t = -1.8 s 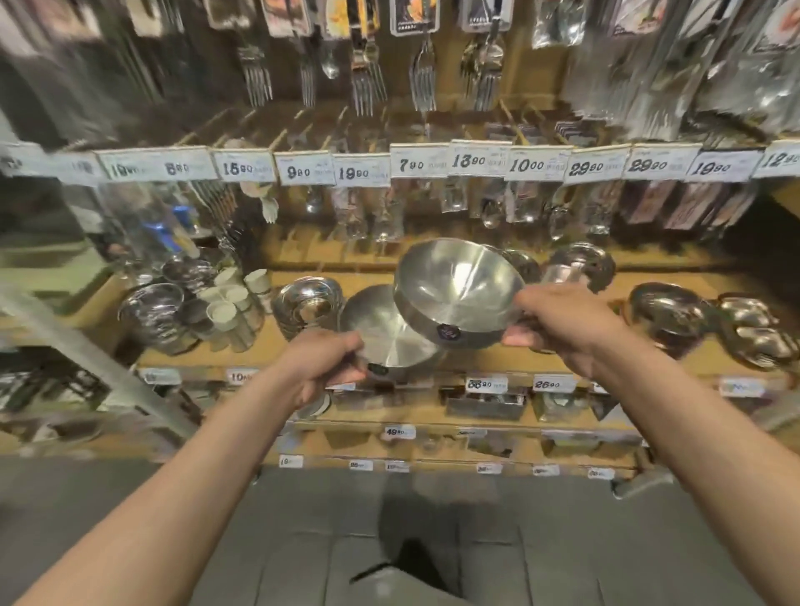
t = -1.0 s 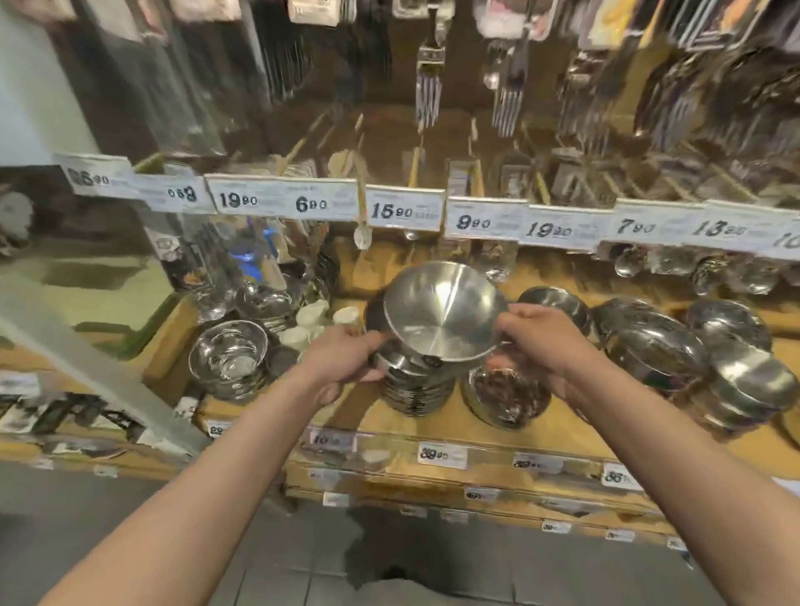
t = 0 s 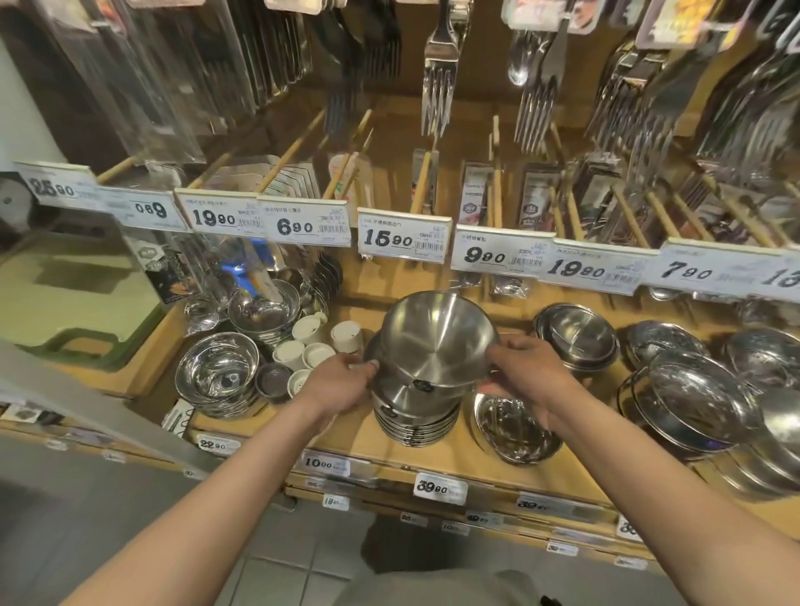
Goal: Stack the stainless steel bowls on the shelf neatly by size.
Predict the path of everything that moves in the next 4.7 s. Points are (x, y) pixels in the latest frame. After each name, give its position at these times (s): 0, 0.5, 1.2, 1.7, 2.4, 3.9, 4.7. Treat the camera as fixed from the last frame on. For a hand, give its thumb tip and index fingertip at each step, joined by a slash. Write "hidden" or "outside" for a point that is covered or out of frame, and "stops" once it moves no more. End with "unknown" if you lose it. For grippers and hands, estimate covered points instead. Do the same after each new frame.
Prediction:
wide brushed steel bowl: (438, 341) (440, 332) (448, 341) (510, 358) (559, 477) (528, 428) (528, 428)
wide brushed steel bowl: (410, 390) (413, 373) stops
large polished steel bowl: (516, 426) (516, 426) (520, 422) (623, 481) outside outside outside
left hand: (373, 360)/(363, 361) (395, 336)/(401, 338) (406, 354)/(411, 340) (461, 376)/(463, 372) (522, 507)/(508, 478) outside outside
right hand: (483, 360)/(475, 352) (497, 334)/(491, 330) (540, 448)/(547, 447) (644, 546)/(642, 522) outside outside outside

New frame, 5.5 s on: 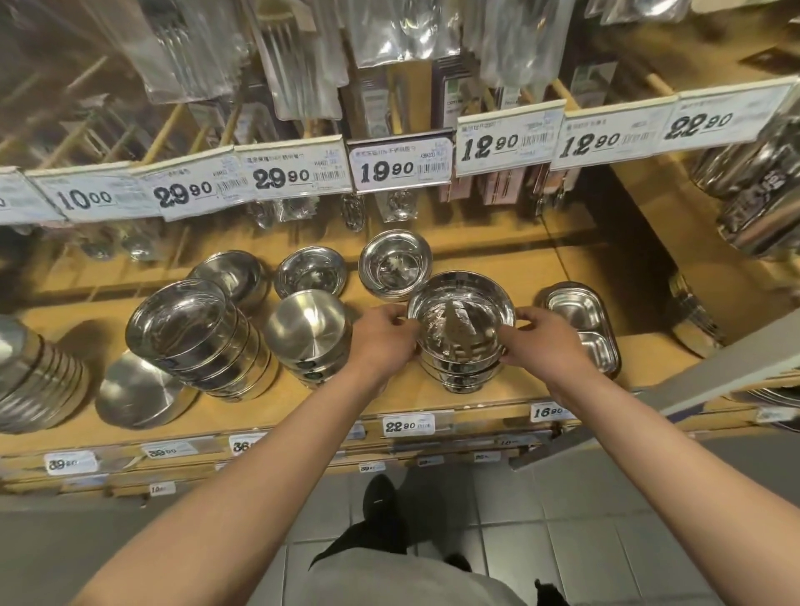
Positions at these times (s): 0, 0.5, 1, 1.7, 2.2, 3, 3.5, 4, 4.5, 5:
wide brushed steel bowl: (10, 354) (10, 354) (10, 354) (10, 354) (10, 354) outside (17, 325) (123, 354) (133, 362) (131, 371)
left hand: (415, 320)/(426, 320) (419, 319)/(427, 314) (384, 295)/(392, 300) (54, 449)/(73, 452) outside outside outside (69, 387)/(64, 392) (89, 385)/(96, 399) (80, 393)/(91, 388)
right hand: (494, 324)/(504, 314) (497, 332)/(506, 321) (519, 306)/(527, 294) (268, 389)/(262, 397) (158, 420)/(153, 425) (124, 396)/(128, 392) (55, 357)/(67, 361) (126, 363)/(135, 362) (120, 374)/(137, 351) (128, 394)/(148, 371)

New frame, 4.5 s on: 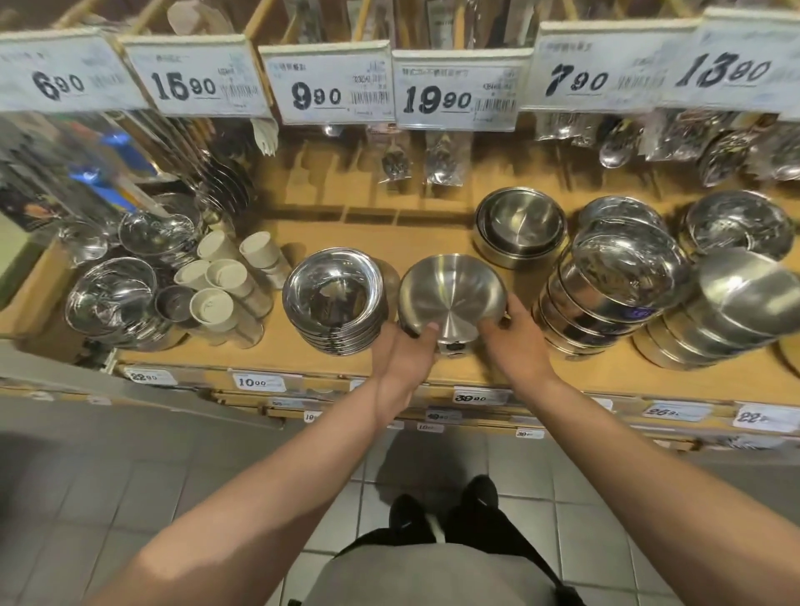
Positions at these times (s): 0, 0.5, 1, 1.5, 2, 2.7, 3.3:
left hand: (431, 318)/(414, 332) (425, 324)/(420, 320) (407, 319)/(417, 323) (408, 319)/(417, 327) (409, 317)/(415, 326) (418, 343)/(414, 347) (455, 279)/(464, 280)
right hand: (476, 312)/(482, 288) (481, 334)/(490, 312) (485, 332)/(498, 318) (484, 326)/(497, 314) (482, 327)/(496, 317) (542, 348)/(532, 356) (752, 327)/(725, 326)

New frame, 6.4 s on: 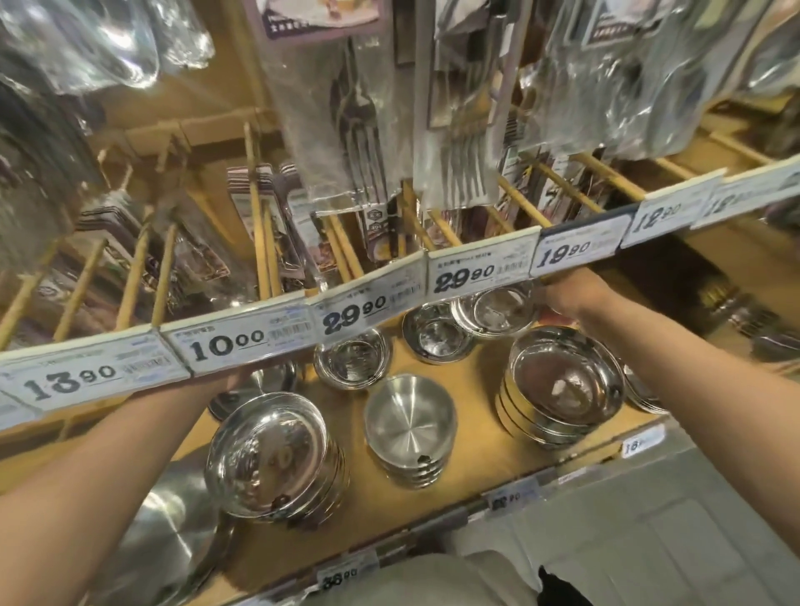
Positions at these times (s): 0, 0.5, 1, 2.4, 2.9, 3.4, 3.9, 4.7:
small polished rimmed steel bowl: (496, 307) (492, 312) (479, 319) (454, 329) (454, 329) (454, 329) (479, 328) (560, 339)
small polished rimmed steel bowl: (352, 357) (352, 357) (352, 357) (356, 354) (360, 348) (445, 321) (444, 327) (446, 318)
right hand: (529, 301)/(530, 288) (501, 309)/(502, 311) (475, 324)/(473, 322) (374, 357)/(390, 363) (382, 341)/(388, 344) (472, 322)/(473, 319) (472, 313)/(472, 326) (485, 323)/(477, 327)

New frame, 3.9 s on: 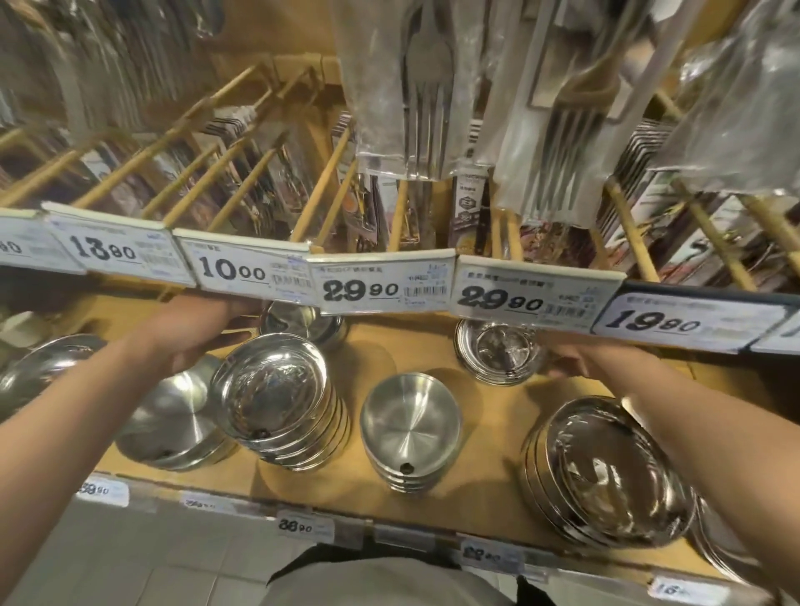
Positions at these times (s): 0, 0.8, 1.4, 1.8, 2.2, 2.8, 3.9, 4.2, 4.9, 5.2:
small polished rimmed steel bowl: (499, 365) (578, 426) outside hidden hidden hidden hidden hidden hidden hidden
small polished rimmed steel bowl: (499, 347) (499, 337) (504, 359) (449, 419) (304, 499) (242, 521) (20, 572) outside outside outside
left hand: (262, 303)/(270, 295) (330, 310)/(339, 299) (459, 322)/(468, 352) (386, 394)/(408, 407) (195, 548)/(227, 538) (117, 556)/(172, 559) outside outside outside outside
right hand: (537, 346)/(530, 359) (542, 363)/(533, 362) (558, 396)/(550, 391) (503, 457)/(496, 437) (348, 505)/(355, 510) outside outside outside outside outside

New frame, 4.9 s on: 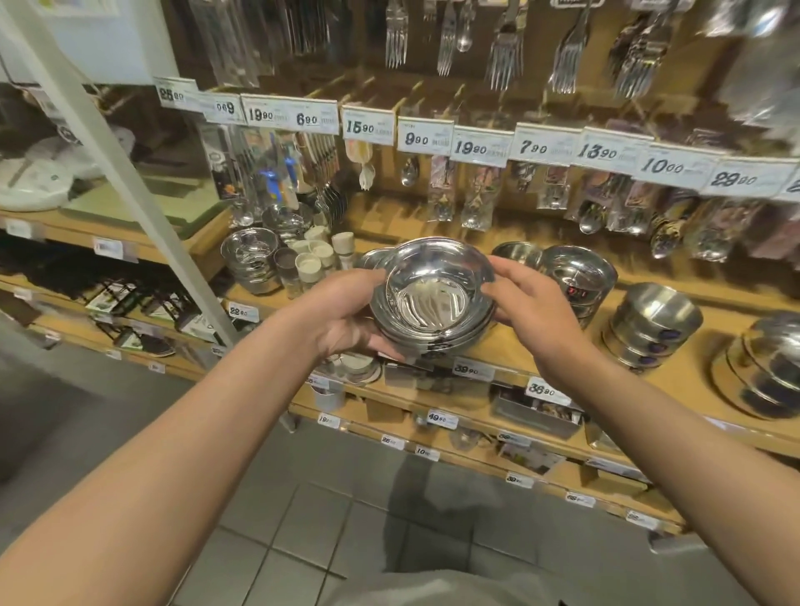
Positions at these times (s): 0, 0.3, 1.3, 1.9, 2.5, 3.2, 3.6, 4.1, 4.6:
small polished rimmed steel bowl: (432, 315) (425, 313) (430, 322) (427, 329) (416, 330) (401, 303) (390, 244) (386, 255) (386, 263)
small polished rimmed steel bowl: (432, 291) (424, 290) (429, 300) (426, 308) (416, 310) (401, 290) (389, 229) (388, 242) (389, 251)
left hand: (394, 282)/(406, 291) (394, 276)/(406, 290) (377, 289)/(393, 292) (390, 282)/(405, 295) (387, 285)/(401, 302) (370, 264)/(388, 279) (366, 223)/(367, 230) (370, 239)/(368, 238) (357, 248)/(359, 244)
right hand: (484, 283)/(468, 256) (480, 278)/(464, 259) (476, 297)/(467, 270) (481, 284)/(477, 313) (469, 285)/(468, 297) (438, 271)/(431, 263) (417, 222)/(403, 217) (401, 236)/(397, 230) (415, 256)/(409, 252)

